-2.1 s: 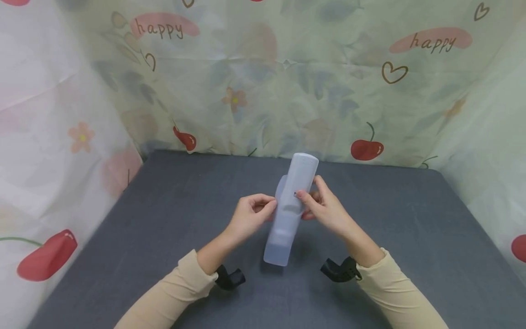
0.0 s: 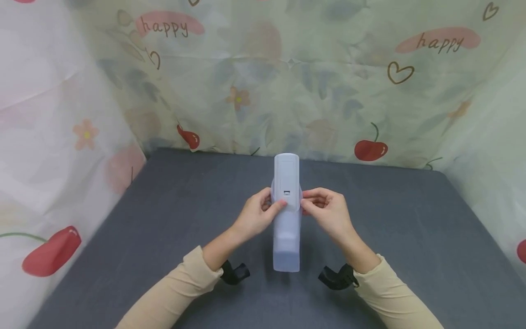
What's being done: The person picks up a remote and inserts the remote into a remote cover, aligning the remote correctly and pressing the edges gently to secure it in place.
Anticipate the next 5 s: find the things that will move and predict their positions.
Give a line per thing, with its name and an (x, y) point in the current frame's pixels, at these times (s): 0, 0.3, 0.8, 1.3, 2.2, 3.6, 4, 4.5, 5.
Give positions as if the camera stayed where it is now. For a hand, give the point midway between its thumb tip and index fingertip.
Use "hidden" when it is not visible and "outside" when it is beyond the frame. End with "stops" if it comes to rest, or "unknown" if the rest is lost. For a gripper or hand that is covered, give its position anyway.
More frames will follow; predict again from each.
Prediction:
white remote control: (286, 204) (286, 200) (292, 194) (291, 219) (289, 217) (285, 222) (285, 220) (286, 216) (289, 214)
translucent silicone remote cover: (287, 227) (287, 221) (290, 209) (290, 202) (288, 199) (286, 205) (286, 204) (285, 200) (289, 197)
left hand: (284, 197) (284, 195) (280, 190) (283, 198) (284, 196) (283, 200) (282, 198) (282, 197) (280, 187)
right hand: (299, 197) (298, 194) (296, 200) (300, 208) (296, 196) (302, 202) (300, 204) (291, 200) (293, 201)

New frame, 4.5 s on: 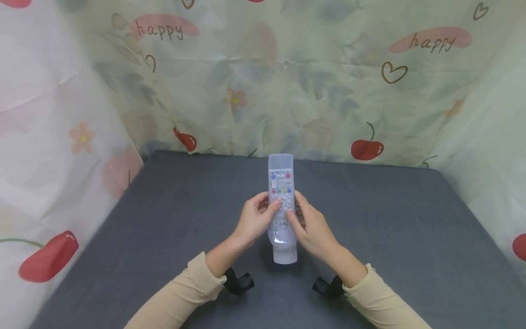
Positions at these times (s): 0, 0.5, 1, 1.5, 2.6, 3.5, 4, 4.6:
white remote control: (283, 217) (286, 214) (285, 219) (284, 219) (284, 222) (285, 223) (278, 225) (276, 225)
translucent silicone remote cover: (282, 200) (286, 197) (284, 202) (283, 204) (283, 206) (284, 208) (280, 213) (278, 213)
left hand: (279, 198) (276, 187) (274, 190) (272, 194) (278, 195) stops
right hand: (288, 200) (290, 201) (288, 205) (287, 205) (287, 206) (293, 195) (297, 206) (294, 212)

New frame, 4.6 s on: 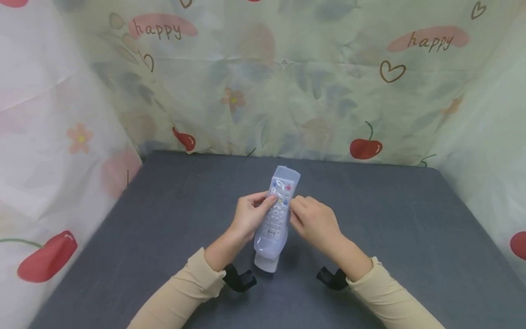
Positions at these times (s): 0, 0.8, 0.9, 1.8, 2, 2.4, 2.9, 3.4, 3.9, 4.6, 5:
white remote control: (275, 225) (278, 216) (279, 218) (281, 221) (281, 221) (281, 220) (282, 217) (281, 222) stops
right hand: (293, 211) (282, 207) (283, 206) (286, 207) (287, 207) (287, 206) (286, 204) (285, 206) (283, 209) (287, 205) (290, 197)

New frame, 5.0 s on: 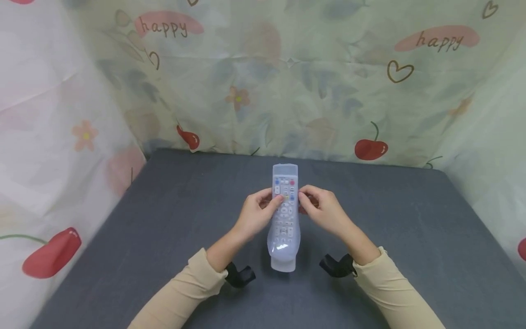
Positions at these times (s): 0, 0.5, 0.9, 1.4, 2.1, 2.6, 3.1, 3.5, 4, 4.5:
left hand: (283, 193) (282, 193) (280, 191) (280, 192) (277, 184) (275, 187) (274, 191) (273, 192) (278, 188) (275, 186)
right hand: (295, 197) (300, 201) (300, 205) (295, 202) (289, 204) (288, 203) (288, 202) (288, 202) (285, 206) (285, 208)

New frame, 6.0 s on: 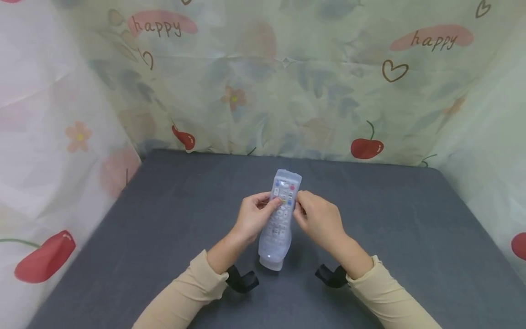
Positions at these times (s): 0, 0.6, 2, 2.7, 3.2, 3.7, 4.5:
right hand: (298, 205) (298, 209) (287, 207) (288, 203) (286, 204) (284, 206) (280, 210)

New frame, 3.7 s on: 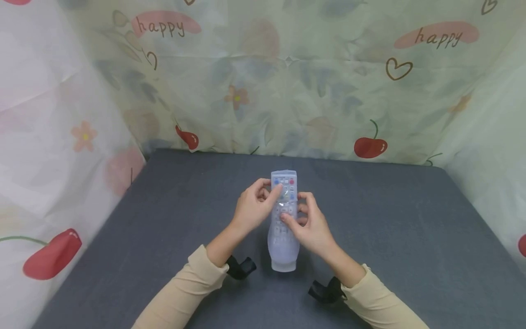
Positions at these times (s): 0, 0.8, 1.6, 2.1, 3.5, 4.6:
right hand: (286, 205) (283, 209) (293, 200) (297, 205) (284, 207) (288, 202)

